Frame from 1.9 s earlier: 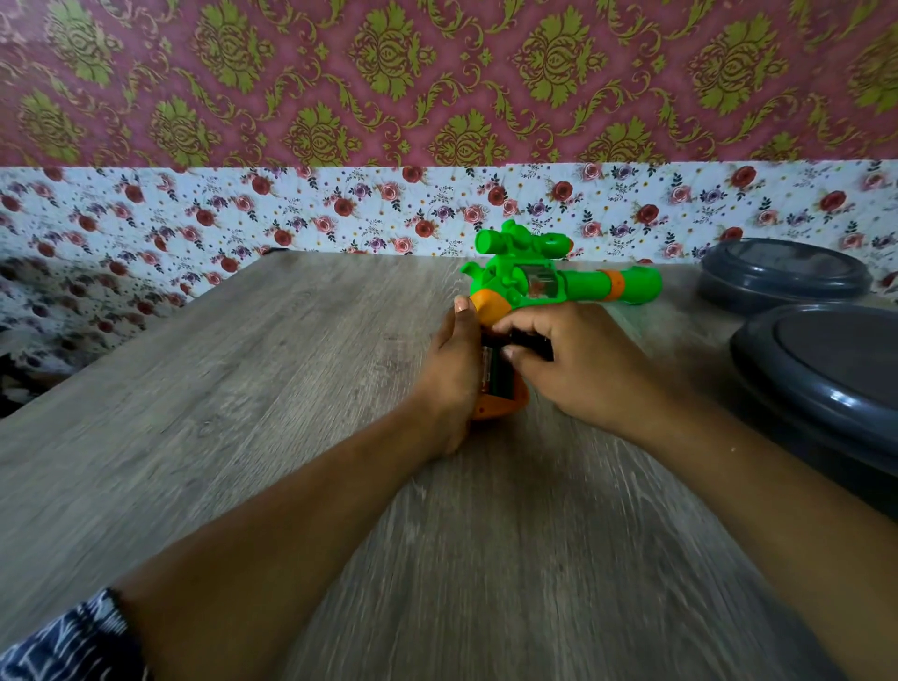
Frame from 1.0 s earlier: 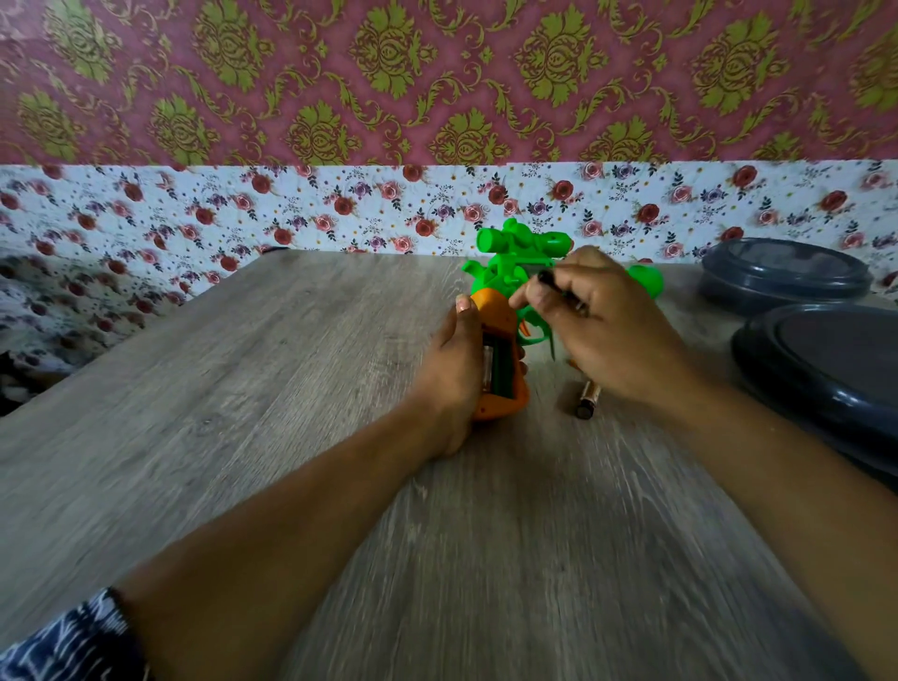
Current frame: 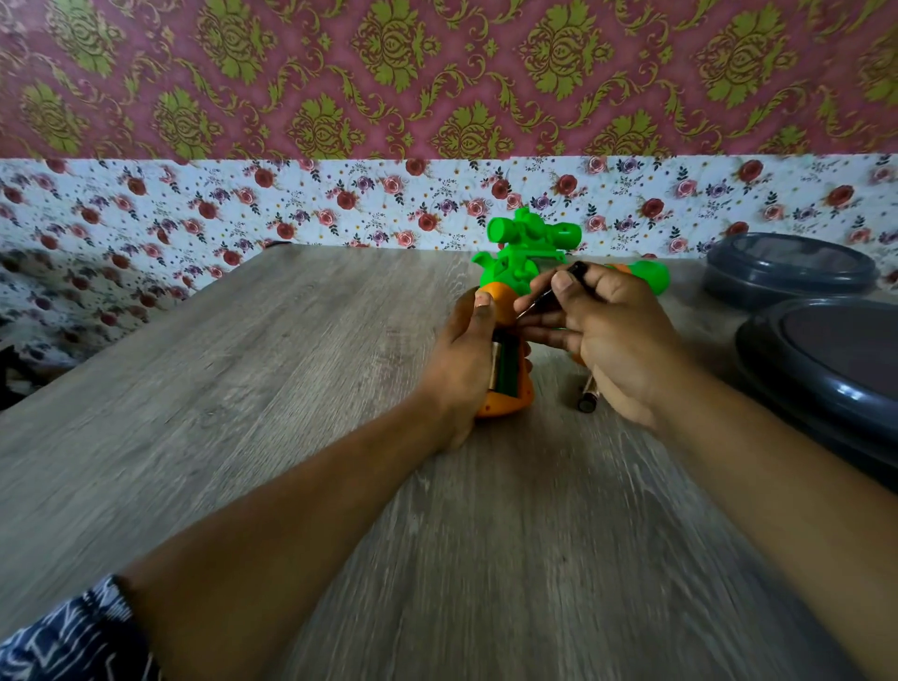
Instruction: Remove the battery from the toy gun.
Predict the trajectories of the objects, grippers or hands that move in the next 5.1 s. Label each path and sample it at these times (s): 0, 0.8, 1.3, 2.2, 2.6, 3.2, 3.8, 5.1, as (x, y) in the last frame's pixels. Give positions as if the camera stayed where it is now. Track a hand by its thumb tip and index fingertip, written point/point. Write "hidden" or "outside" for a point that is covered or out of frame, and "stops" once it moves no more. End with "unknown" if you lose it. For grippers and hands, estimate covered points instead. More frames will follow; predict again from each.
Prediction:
small black-handled screwdriver: (549, 295) (529, 289) (539, 297) (559, 317) (571, 311) (744, 501) (665, 401) (507, 333)
black and copper AA battery: hidden hidden hidden outside outside (687, 579) (637, 419) hidden
black and copper AA battery: (495, 365) (491, 362) (495, 364) (484, 352) (477, 345) (477, 348) (476, 350) (480, 359)
left hand: (484, 291)/(502, 288) (478, 288)/(510, 298) (488, 289)/(515, 288) (473, 300)/(510, 320) (464, 293)/(504, 314) (468, 295)/(492, 314) (462, 296)/(488, 314) (472, 301)/(501, 308)
right hand: (554, 273)/(531, 286) (515, 291)/(499, 294) (537, 279)/(519, 286) (572, 340)/(566, 326) (599, 325)/(588, 316) (732, 614)/(695, 573) (644, 437)/(618, 407) (505, 333)/(480, 318)

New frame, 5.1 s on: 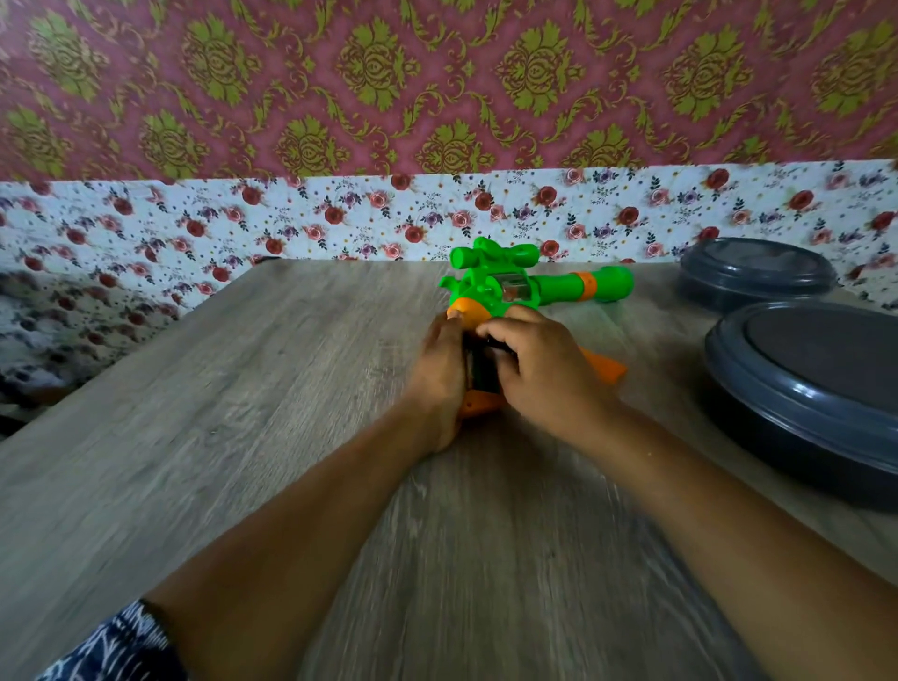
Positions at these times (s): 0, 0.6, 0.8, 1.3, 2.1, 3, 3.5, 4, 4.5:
small black-handled screwdriver: (494, 344) (489, 344) (489, 342) hidden hidden (481, 347) (507, 316) (509, 319) (552, 315)
left hand: (460, 314)/(488, 319) (464, 308)/(489, 315) (463, 307)/(491, 314) (448, 309)/(498, 334) (458, 303)/(488, 317) (468, 301)/(497, 319) (473, 307)/(497, 316) (475, 304)/(498, 308) (499, 316)/(501, 315)
right hand: (492, 344)/(469, 330) (499, 360)/(470, 319) (497, 354)/(466, 321) (489, 385)/(483, 385) (506, 358)/(479, 325) (466, 349)/(465, 339) (503, 293)/(485, 317) (512, 289)/(494, 314) (587, 252)/(555, 291)

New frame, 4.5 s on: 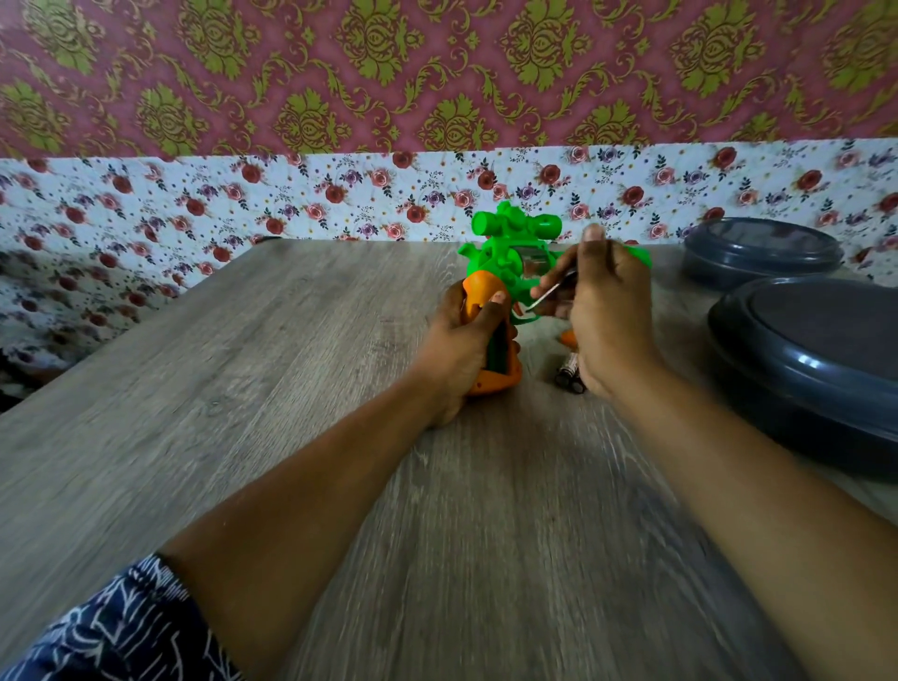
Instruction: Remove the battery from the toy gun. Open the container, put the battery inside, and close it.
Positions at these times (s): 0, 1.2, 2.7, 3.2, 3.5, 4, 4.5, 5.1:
green and orange toy gun: (521, 263) (545, 246) (452, 254) (461, 260) (449, 282) (458, 283) (462, 282) (480, 255)
small black-handled screwdriver: (556, 288) (511, 375) (614, 336) (606, 338) (611, 324) (569, 385) (603, 431) (601, 430)
left hand: (502, 291)/(504, 289) (536, 278)/(520, 229) (421, 260)/(435, 274) (441, 280)/(431, 308) (436, 296)/(428, 331) (439, 299)/(418, 329) (451, 310)/(412, 315) (735, 236)/(710, 229)
right hand: (592, 223)/(559, 263) (519, 325)/(507, 314) (592, 357)/(602, 349) (592, 363)/(597, 346) (598, 338)/(607, 333) (569, 384)/(530, 366) (606, 422)/(570, 402) (806, 249)/(794, 233)

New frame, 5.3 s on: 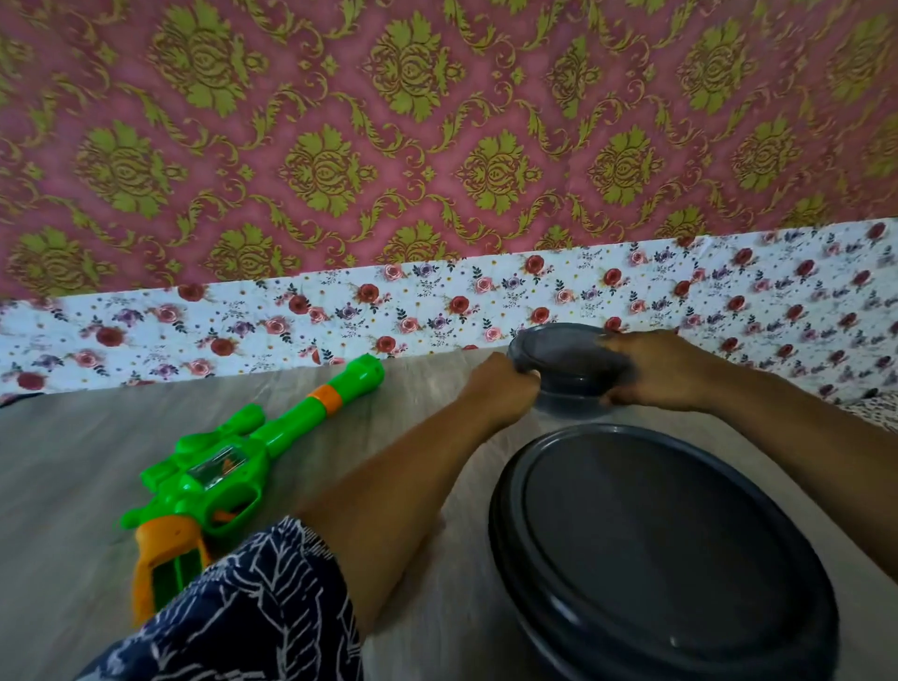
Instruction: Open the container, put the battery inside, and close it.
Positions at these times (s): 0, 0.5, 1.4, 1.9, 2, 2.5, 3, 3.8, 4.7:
small clear round container: (570, 386) (558, 366) outside outside outside outside outside outside outside
small gray round lid: (568, 352) (558, 326) outside outside outside outside outside outside outside
left hand: (534, 374)/(527, 371) (530, 368)/(521, 346) outside outside outside outside outside outside outside
right hand: (599, 402)/(586, 349) (608, 382)/(598, 349) outside outside outside (97, 511)/(123, 571) outside/(88, 594) (95, 569)/(72, 519) outside

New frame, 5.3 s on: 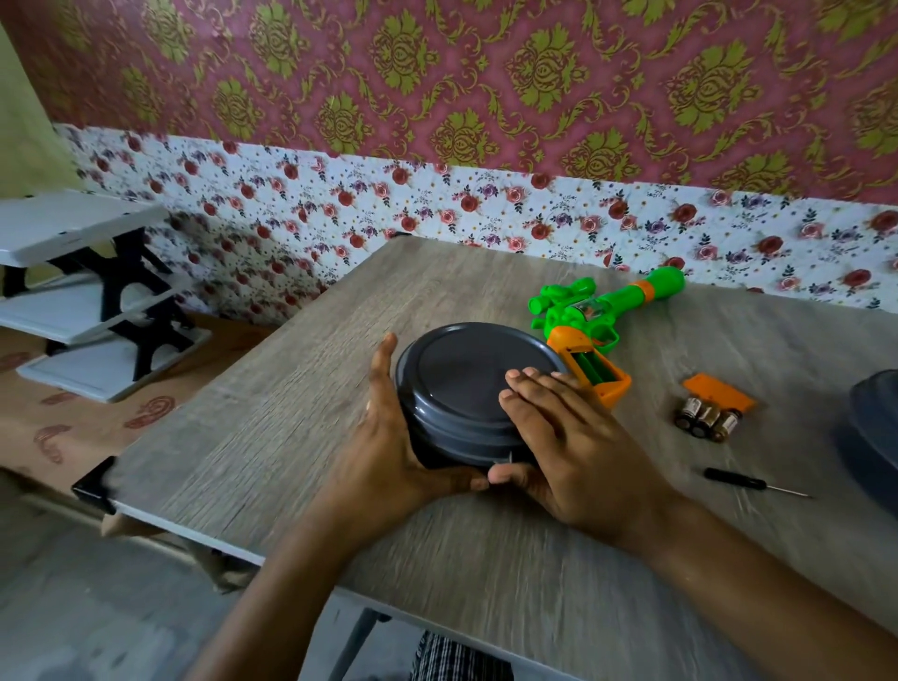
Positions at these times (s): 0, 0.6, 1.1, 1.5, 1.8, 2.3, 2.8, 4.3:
black and copper AA battery: (689, 411) (689, 411) (689, 411) (689, 411) (689, 411) (701, 420) (712, 428) (467, 404)
black and copper AA battery: (706, 420) (706, 420) (706, 420) (706, 420) (706, 420) (718, 428) (729, 436) (476, 405)
black and copper AA battery: (725, 425) (725, 425) (725, 425) (725, 425) (725, 425) (731, 420) (759, 434) hidden
small gray round lid: (483, 379) (465, 340) (446, 325) (455, 324) stops
left hand: (496, 486)/(398, 322) (493, 485)/(378, 325) (494, 487)/(382, 326) (511, 477)/(392, 317) (709, 491)/(694, 385) (700, 431)/(702, 403) (717, 435)/(734, 415) (472, 423)/(478, 391)
right hand: (485, 450)/(509, 385) (467, 367)/(486, 333) (442, 342)/(450, 309) (632, 339)/(622, 325) (717, 402)/(720, 390) (711, 437)/(725, 408) (723, 441)/(719, 412) (494, 417)/(519, 399)

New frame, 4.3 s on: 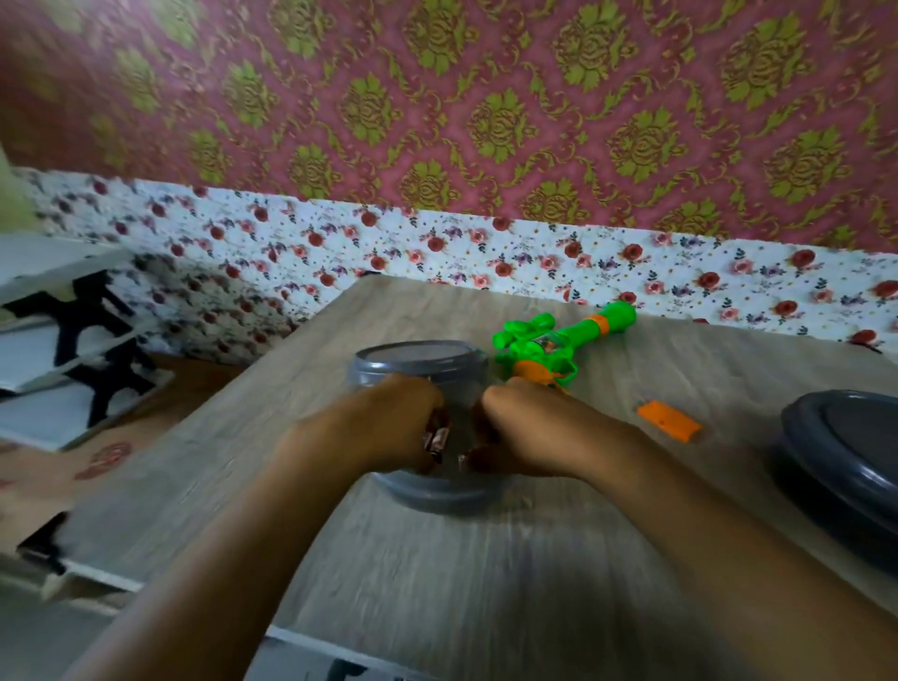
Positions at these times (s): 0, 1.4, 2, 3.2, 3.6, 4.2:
small gray round lid: (420, 359) (439, 388) (441, 404) stops
left hand: (438, 458)/(444, 426) (383, 406)/(366, 374) (412, 472)/(393, 389) (425, 385)/(410, 355) (381, 367)/(373, 376) (382, 370)/(383, 369)
right hand: (459, 452)/(483, 433) (507, 423)/(496, 364) (506, 483)/(490, 375) (458, 369)/(471, 380) (451, 362)/(453, 344) (461, 359)/(456, 345)

